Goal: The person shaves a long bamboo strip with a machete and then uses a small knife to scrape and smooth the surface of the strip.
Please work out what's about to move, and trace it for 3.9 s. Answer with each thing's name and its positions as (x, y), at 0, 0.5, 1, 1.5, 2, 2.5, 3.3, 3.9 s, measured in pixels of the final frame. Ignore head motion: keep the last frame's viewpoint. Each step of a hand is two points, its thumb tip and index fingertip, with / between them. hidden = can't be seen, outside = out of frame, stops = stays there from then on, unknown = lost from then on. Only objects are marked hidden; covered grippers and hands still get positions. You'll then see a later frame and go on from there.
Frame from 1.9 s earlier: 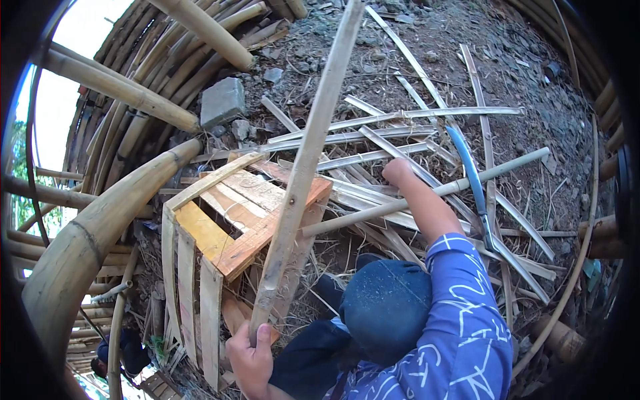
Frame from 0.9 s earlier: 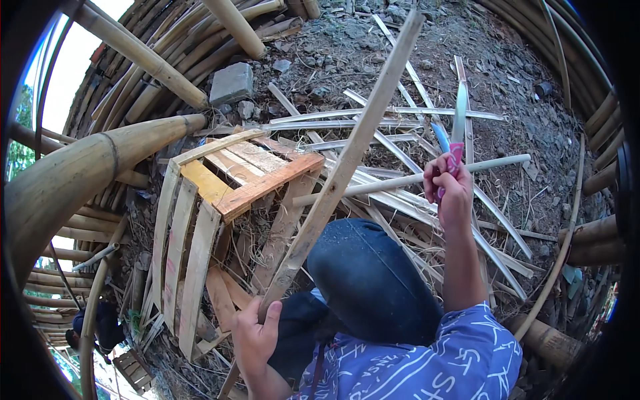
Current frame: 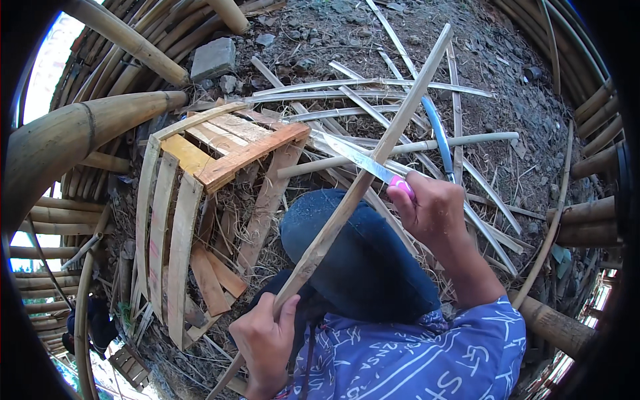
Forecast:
long flat bamboo strip: (350, 200) (357, 193) (356, 180) (361, 172) (350, 181) (355, 176) (347, 174) (382, 189)
small pink-handled knife: (375, 168) (397, 138) (396, 139) (344, 198) (375, 150) (382, 136) (346, 178) (408, 141)
left hand: (295, 293)/(277, 310) (295, 296)/(277, 311) (288, 302)/(270, 316) (290, 303)/(273, 311) (286, 302)/(269, 313) (286, 302)/(270, 308) (265, 303)/(253, 307) (296, 307)/(287, 312)
right hand: (383, 191)/(410, 196) (401, 159)/(425, 173) (398, 162)/(424, 170) (357, 212)/(390, 207) (382, 161)/(408, 163) (390, 153)/(416, 157) (358, 187)/(389, 179) (404, 165)/(428, 174)

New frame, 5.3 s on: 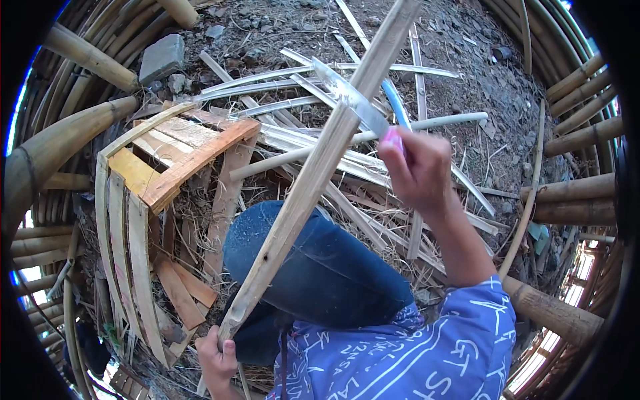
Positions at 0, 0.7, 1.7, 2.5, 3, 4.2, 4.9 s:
long flat bamboo strip: (318, 172) (175, 189) (173, 204) (152, 211) (331, 171) (335, 160) (330, 159)
small pink-handled knife: (370, 115) (250, 202) (242, 254) (236, 179) (357, 159) (359, 143) (304, 196)
left hand: (234, 337)/(222, 329) (195, 333)/(210, 343) (201, 334)/(217, 340) (191, 354)/(203, 354) (261, 309)/(250, 316) (265, 303)/(255, 313) (271, 299)/(265, 306)
right hand: (362, 149)/(394, 158) (279, 252)/(299, 207) (287, 242)/(283, 216) (269, 216)/(284, 214) (360, 196)/(367, 198) (379, 159)/(372, 187) (326, 210)/(342, 220)

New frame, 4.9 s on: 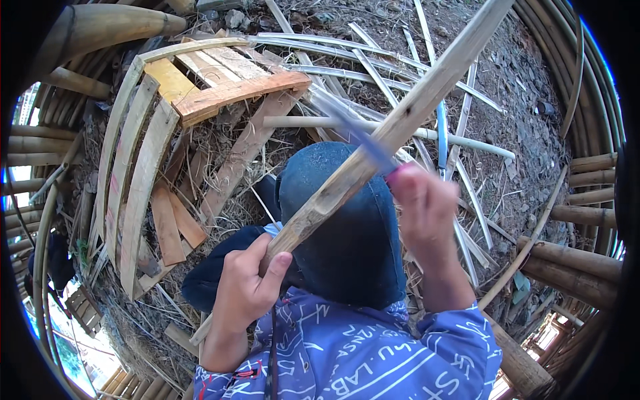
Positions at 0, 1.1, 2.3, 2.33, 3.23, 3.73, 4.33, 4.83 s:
long flat bamboo strip: (397, 128) (390, 126) (409, 124) (413, 122) (415, 122) (410, 118) (414, 123) (407, 123)
small pink-handled knife: (372, 150) (361, 158) (396, 139) (398, 138) (396, 129) (470, 116) (368, 164) (382, 147)
left hand: (290, 249)/(275, 256) (309, 228)/(286, 234) (316, 230)/(297, 236) (316, 230)/(297, 236) (320, 226)/(298, 235) (319, 229)/(287, 233) (325, 229)/(291, 235) (325, 227)/(290, 230)
right hand: (396, 169)/(395, 187) (392, 172)/(384, 195) (423, 164)/(404, 189) (438, 155)/(417, 181) (417, 146)/(409, 162) (473, 148)/(447, 168) (376, 192)/(398, 185) (385, 169)/(417, 168)

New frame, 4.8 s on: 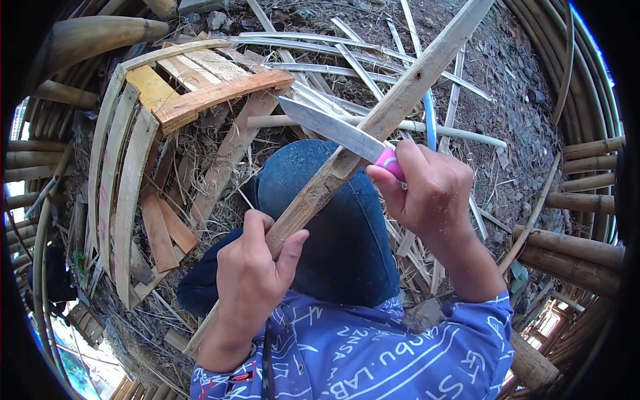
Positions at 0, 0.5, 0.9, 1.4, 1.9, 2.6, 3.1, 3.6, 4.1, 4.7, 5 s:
long flat bamboo strip: (386, 116) (384, 111) (388, 122) (382, 147) (367, 160) (344, 173) (334, 175) (329, 171) stops
small pink-handled knife: (360, 143) (442, 87) (376, 162) (417, 127) (416, 126) (372, 162) (365, 162) (370, 150) (367, 167) (407, 116) (381, 129)
left hand: (306, 229)/(272, 233) (295, 235)/(264, 235) (295, 261)/(259, 244) (264, 276)/(242, 267) (243, 293)/(227, 285) (232, 298)/(210, 296) (226, 296)/(205, 296) (222, 295)/(200, 294) (217, 293)/(197, 293) (218, 297)/(199, 292) (214, 297)/(197, 287)
right hand: (364, 166)/(398, 163) (442, 118)/(454, 131) (382, 179)/(427, 176) (405, 155)/(441, 154) (400, 159)/(434, 166) (375, 182)/(410, 191) (368, 178)/(403, 185) (370, 175)/(402, 182) (386, 166)/(403, 178) (385, 156)/(397, 171) (381, 162)/(400, 176)

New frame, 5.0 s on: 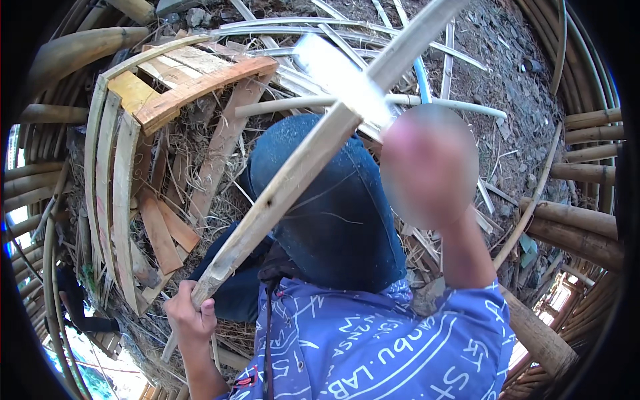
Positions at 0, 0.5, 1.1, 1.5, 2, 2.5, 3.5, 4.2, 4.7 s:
long flat bamboo strip: (315, 152) (311, 149) (306, 146) (302, 150) (302, 153) (298, 158) (293, 152) (307, 193) (313, 178)
small pink-handled knife: (365, 100) (383, 96) (390, 84) (360, 124) (346, 116) (377, 87) (344, 122) (328, 173) (419, 93)
left hand: (212, 295)/(197, 286) (210, 295)/(195, 287) (206, 294)/(192, 284) (199, 299)/(189, 295) (197, 301)/(185, 297) (194, 307)/(184, 305) (187, 306)/(178, 300) (198, 309)/(180, 310) (195, 314)/(177, 320)
right hand: (368, 135)/(392, 149) (379, 120)/(400, 133) (391, 104)/(415, 124) (371, 142)/(390, 154) (351, 133)/(385, 141) (356, 122)/(385, 133) (361, 132)/(384, 146) (331, 200)/(375, 202) (402, 117)/(425, 136)

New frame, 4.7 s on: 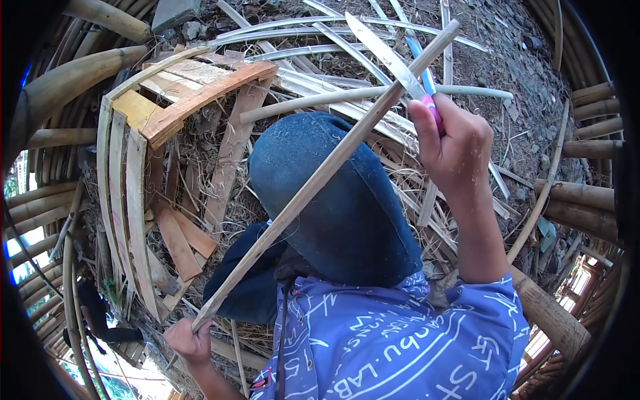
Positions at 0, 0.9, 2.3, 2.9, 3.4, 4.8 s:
long flat bamboo strip: (322, 177) (301, 184) (288, 145) (312, 152) (319, 187) (318, 148)
small pink-handled knife: (410, 82) (318, 164) (472, 150) stops
machete: (427, 78) (427, 78) (430, 90) (478, 88) (227, 167) (279, 67)
left hand: (212, 317)/(196, 323) (217, 315)/(202, 323) (218, 304)/(208, 311) (232, 298)/(221, 305) (238, 293)/(220, 291) (234, 294)/(228, 306)
right hand: (397, 108)/(424, 124) (328, 182)/(376, 187) (432, 137)/(441, 133) (432, 127)/(436, 139) (375, 186)/(382, 171) (384, 169)/(391, 151)

